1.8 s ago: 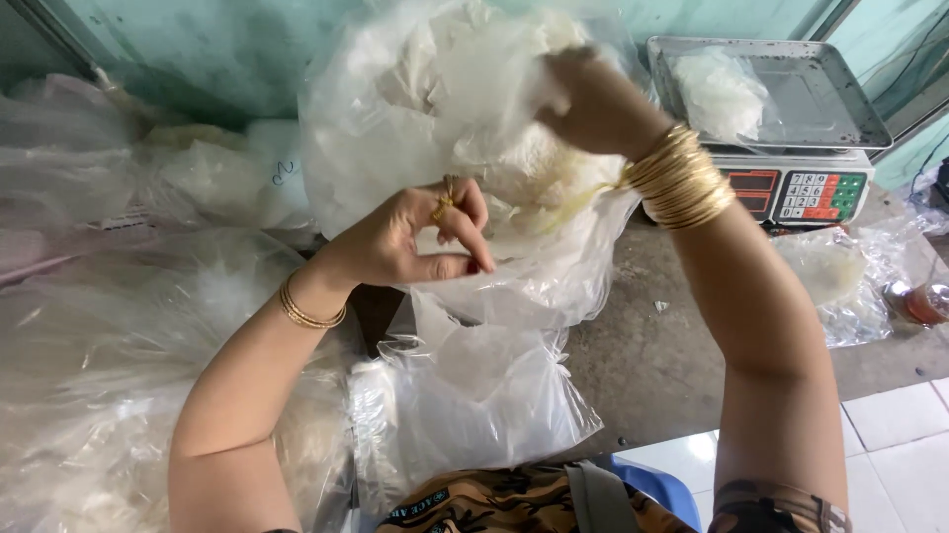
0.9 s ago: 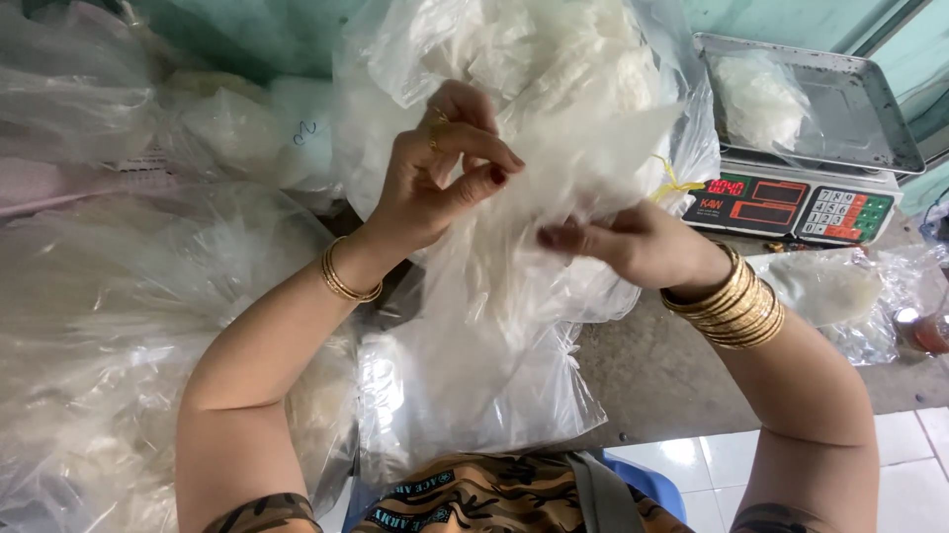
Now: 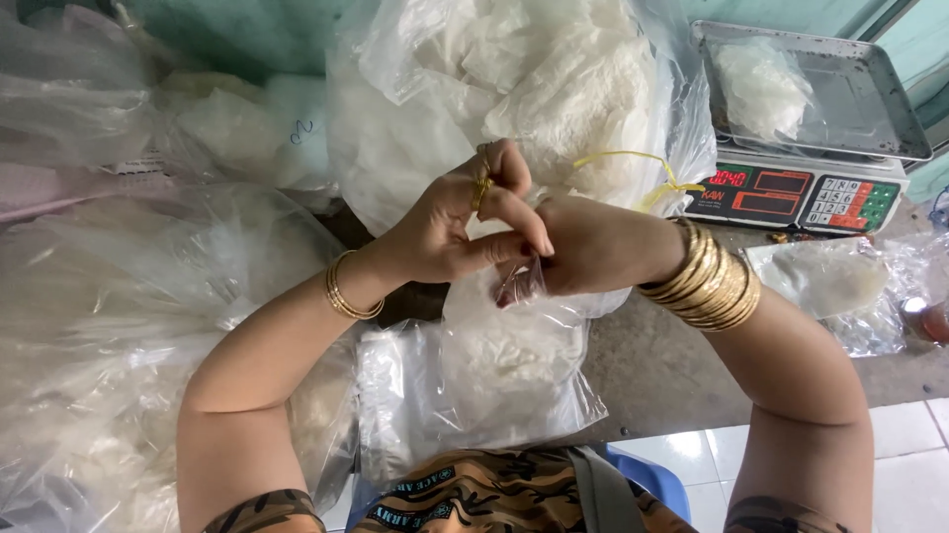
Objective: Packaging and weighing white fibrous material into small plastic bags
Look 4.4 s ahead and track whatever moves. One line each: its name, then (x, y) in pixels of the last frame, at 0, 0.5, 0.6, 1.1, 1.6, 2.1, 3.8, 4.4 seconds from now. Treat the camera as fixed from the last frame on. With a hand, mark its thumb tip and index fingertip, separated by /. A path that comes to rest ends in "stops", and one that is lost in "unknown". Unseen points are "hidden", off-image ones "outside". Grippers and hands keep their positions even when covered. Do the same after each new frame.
small clear plastic bag of white material: (512, 338) (490, 326) (511, 315) (518, 281) (521, 276) (534, 267) hidden hidden
left hand: (538, 252)/(551, 247) (540, 231)/(552, 221) (535, 212)/(542, 174) (527, 260)/(549, 188) (545, 240)/(565, 186) (542, 205)/(552, 191) (550, 352)/(558, 351) (523, 365)/(541, 363)
right hand: (507, 287)/(527, 274) (508, 270)/(518, 223) (524, 255)/(523, 213) (633, 186)/(633, 167) (594, 220)/(572, 189) (596, 219)/(565, 153) unknown

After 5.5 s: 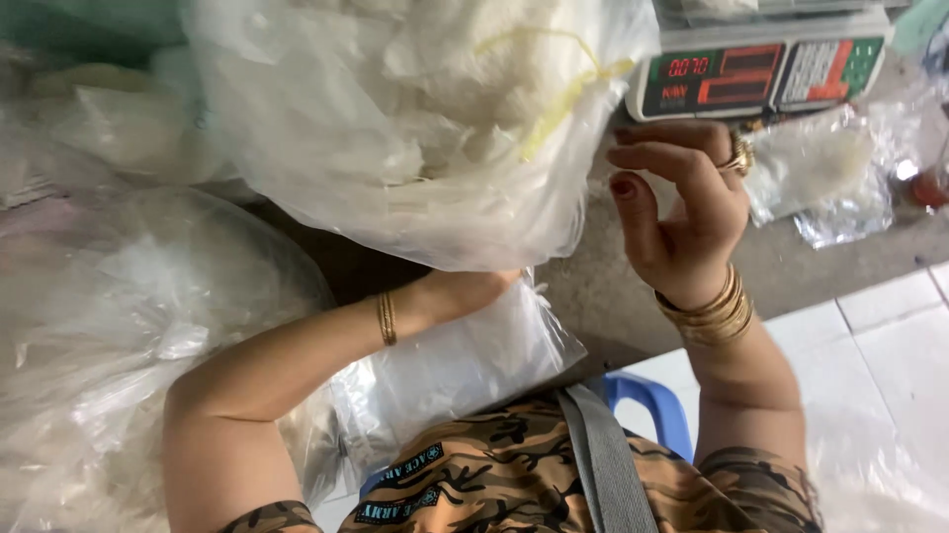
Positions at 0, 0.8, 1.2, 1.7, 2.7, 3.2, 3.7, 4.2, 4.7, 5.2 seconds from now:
small clear plastic bag of white material: hidden outside outside outside outside outside outside (783, 286) (727, 331) (626, 401)
thin translucent white sheet: hidden hidden outside outside outside outside outside (853, 226) (878, 277) (713, 341)
left hand: (534, 286)/(541, 291) (289, 49)/(305, 48) (252, 14)/outside (359, 89)/(372, 70) outside outside outside (780, 181)/(786, 188) (734, 318)/(726, 296) (649, 374)/(634, 343)
right hand: (601, 167)/(599, 155) (379, 46)/(374, 11) outside unknown

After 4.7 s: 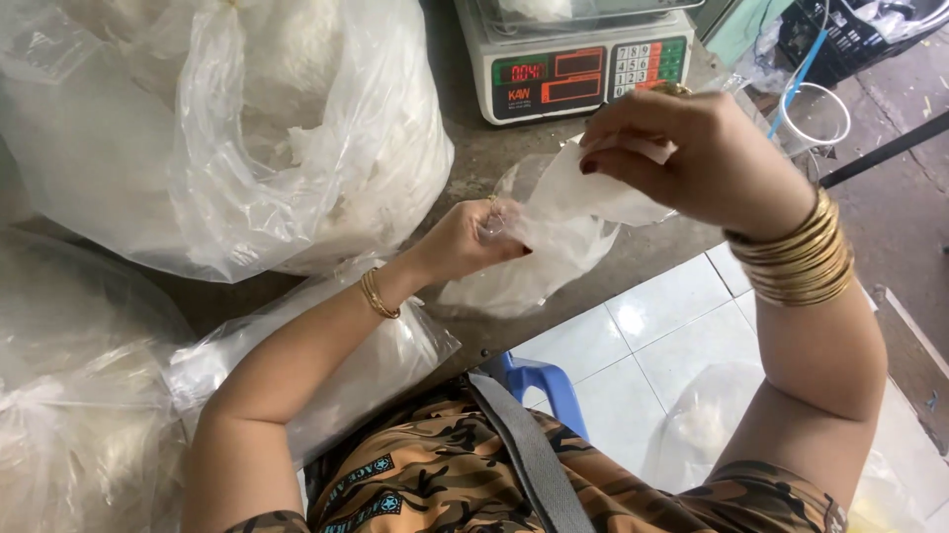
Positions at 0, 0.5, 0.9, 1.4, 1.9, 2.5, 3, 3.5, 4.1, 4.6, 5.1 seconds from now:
small clear plastic bag of white material: (519, 264) (462, 348) (452, 347) (467, 339) (456, 303) (582, 235) outside outside stops
thin translucent white sheet: (590, 190) (518, 277) (502, 282) hidden hidden hidden hidden hidden hidden hidden hidden
pack of flat clear plastic bags: (311, 378) (311, 378) (311, 378) (311, 378) (311, 378) (311, 378) (311, 378) (343, 371) (347, 356) (344, 357) (359, 342)
left hand: (538, 256)/(534, 240) (488, 323)/(479, 299) (506, 323)/(503, 290) (518, 272)/(501, 272) (490, 190)/(476, 214) (463, 224)/(461, 192) (208, 101)/(202, 70) (412, 292)/(420, 288) (351, 278)/(350, 264) (353, 278)/(345, 251) (368, 284)/(367, 249)
right hand: (590, 159)/(583, 145) (502, 247)/(498, 235) (519, 263)/(524, 240) (518, 263)/(502, 278) (500, 289)/(495, 255) (589, 153)/(592, 144) outside (537, 115)/(526, 118) (423, 270)/(418, 259) (399, 252)/(405, 247) (431, 246)/(416, 250)

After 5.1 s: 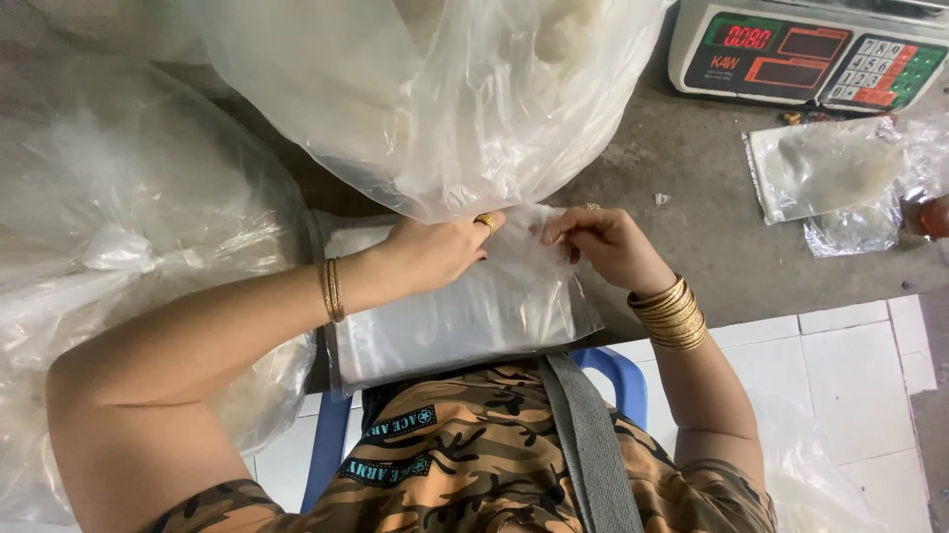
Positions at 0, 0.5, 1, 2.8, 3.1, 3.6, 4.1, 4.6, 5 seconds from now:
pack of flat clear plastic bags: (452, 308) (456, 298) (464, 284) stops
small clear plastic bag: (526, 259) (601, 197) (616, 232) hidden hidden hidden hidden hidden hidden
large empty translucent plastic bag: hidden hidden hidden (912, 94) (903, 435) (802, 504) (717, 461) (639, 468) (693, 442)
left hand: (484, 255)/(493, 216) (484, 289)/(494, 216) (586, 231)/(594, 233) (820, 360)/(730, 204) outside outside/(664, 531) (692, 365)/(727, 360) (694, 508)/(668, 500) (669, 408)/(663, 404)
right hand: (564, 234)/(547, 235) (672, 157)/(690, 145) (635, 200)/(657, 147) (932, 202)/outside (873, 462)/(881, 450) (730, 518)/(717, 500) outside/(792, 529) (546, 498)/(556, 464) (692, 470)/(711, 493)

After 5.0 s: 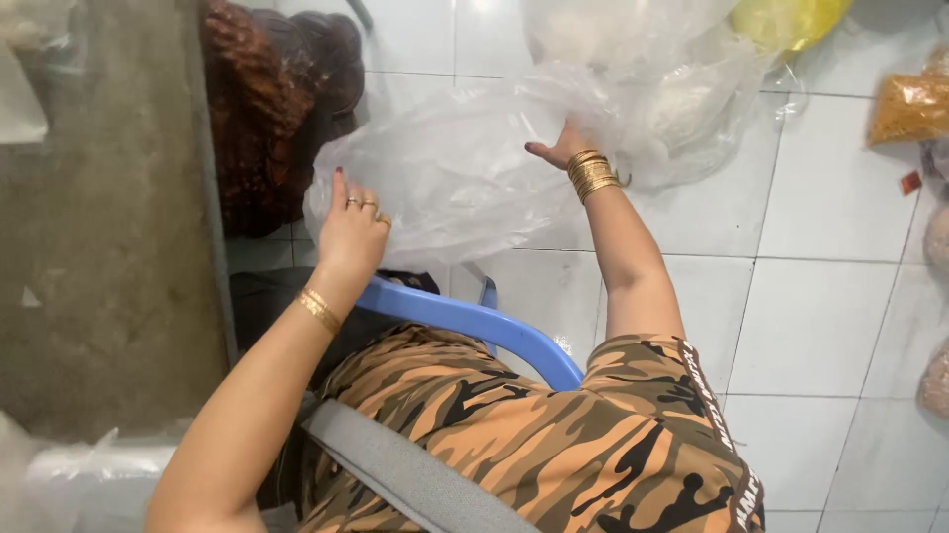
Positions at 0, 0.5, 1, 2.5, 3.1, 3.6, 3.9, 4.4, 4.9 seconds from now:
pack of flat clear plastic bags: (108, 525) (108, 525) outside outside stops
large empty translucent plastic bag: (460, 170) outside stops
left hand: (380, 227)/(387, 220) outside outside outside outside unknown
right hand: (520, 148)/(563, 119) (347, 198)/(344, 187) outside outside outside unknown

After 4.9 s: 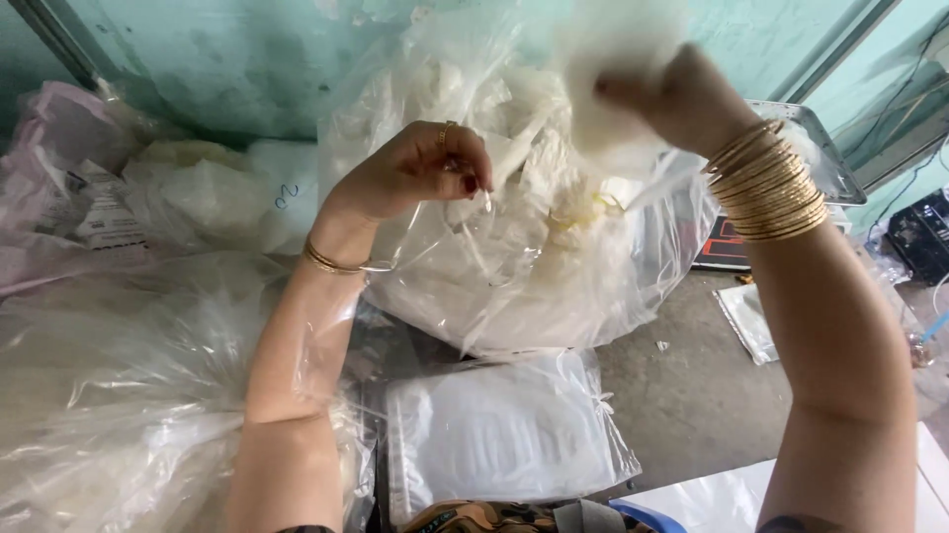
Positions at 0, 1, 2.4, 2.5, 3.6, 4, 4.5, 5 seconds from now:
small clear plastic bag: (415, 274) hidden (445, 258) (458, 266) (443, 272) (426, 278) (429, 274) (430, 257)
handful of white fibrous sheets: (620, 81) (579, 99) hidden hidden hidden hidden hidden hidden
handful of white fibrous sheets: hidden hidden (574, 100) (519, 111) hidden hidden hidden hidden
handful of white fibrous sheets: hidden hidden hidden hidden hidden hidden (568, 92) (509, 77)
right hand: (597, 88)/(609, 84) (542, 164)/(513, 176) (605, 90)/(597, 93) (548, 103)/(563, 89) (497, 221)/(486, 211) (503, 205)/(482, 192) (576, 141)/(578, 136) (545, 87)/(542, 72)

